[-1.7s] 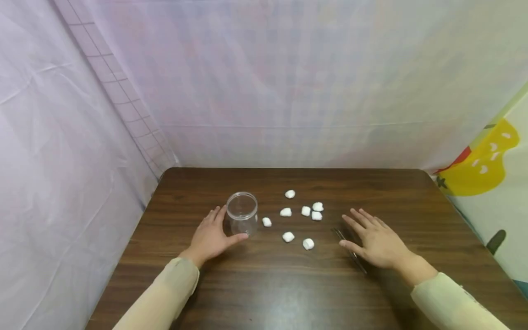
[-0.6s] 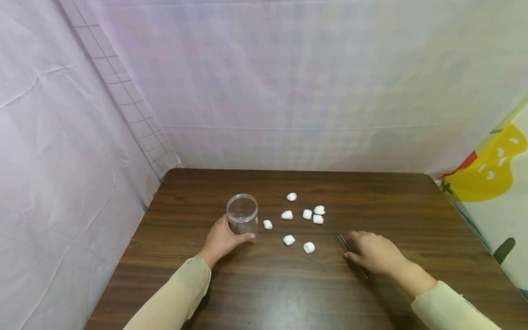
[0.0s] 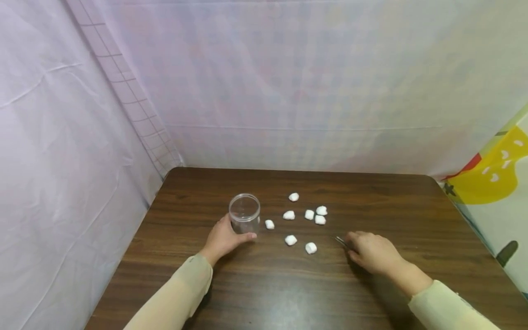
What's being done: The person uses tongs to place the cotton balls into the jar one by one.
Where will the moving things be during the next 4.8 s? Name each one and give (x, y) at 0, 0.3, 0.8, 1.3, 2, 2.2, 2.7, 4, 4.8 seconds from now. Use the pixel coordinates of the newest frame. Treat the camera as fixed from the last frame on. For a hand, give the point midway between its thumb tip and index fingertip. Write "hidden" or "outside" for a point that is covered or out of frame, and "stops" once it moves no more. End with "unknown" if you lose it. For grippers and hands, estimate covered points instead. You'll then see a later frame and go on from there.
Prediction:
metal tongs: (350, 248) (347, 240) (339, 236) (332, 238) (330, 241) (330, 242) (328, 242) (307, 203) (268, 195)
white cotton ball: (311, 247) (311, 247) (311, 247) (311, 247) (311, 247) (311, 247) (310, 248) (287, 209) (250, 202)
right hand: (354, 246) (352, 241) (343, 234) (340, 238) (340, 240) (340, 241) (337, 241) (316, 204) (279, 194)

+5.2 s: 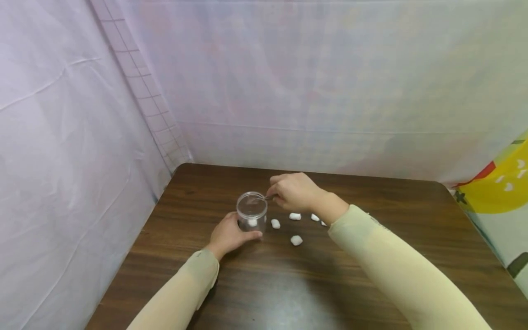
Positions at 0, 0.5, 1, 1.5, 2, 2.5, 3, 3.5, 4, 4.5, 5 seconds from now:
metal tongs: (270, 197) (282, 197) (316, 234) (315, 236) (314, 237) (315, 236) (317, 232) (315, 210) (281, 193) (271, 199) (270, 199)
white cotton ball: (296, 240) (296, 240) (296, 240) (296, 240) (296, 240) (296, 240) (299, 236) (296, 211) (261, 197) (253, 205) (258, 229)
right hand: (279, 197) (292, 197) (326, 233) (324, 235) (324, 237) (324, 236) (327, 232) (326, 210) (291, 194) (281, 199) (281, 199)

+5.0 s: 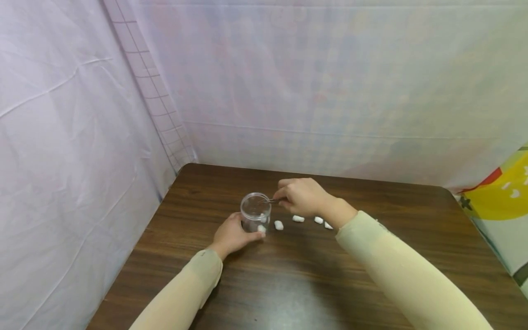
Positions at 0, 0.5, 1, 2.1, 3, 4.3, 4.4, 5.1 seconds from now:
metal tongs: (275, 200) (303, 197) (312, 213) (295, 222) (295, 223) (299, 222) stops
right hand: (286, 200) (309, 199) (317, 214) (306, 222) (304, 222) (309, 222) stops

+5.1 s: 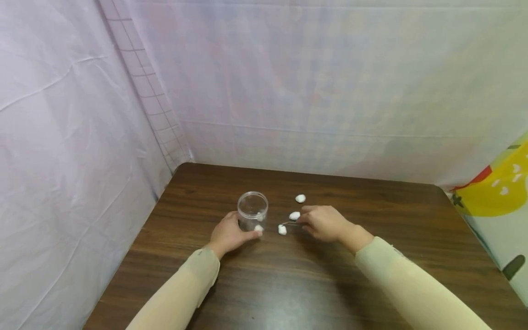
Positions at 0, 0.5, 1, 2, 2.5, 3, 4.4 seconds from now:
metal tongs: (298, 223) (298, 228) (299, 229) (305, 200) (280, 191) (273, 197) (293, 200)
white cotton ball: (282, 229) (283, 230) (283, 230) (287, 200) (260, 193) (256, 201) (255, 224)
right hand: (308, 224) (308, 228) (307, 228) (314, 201) (290, 192) (284, 198) (301, 201)

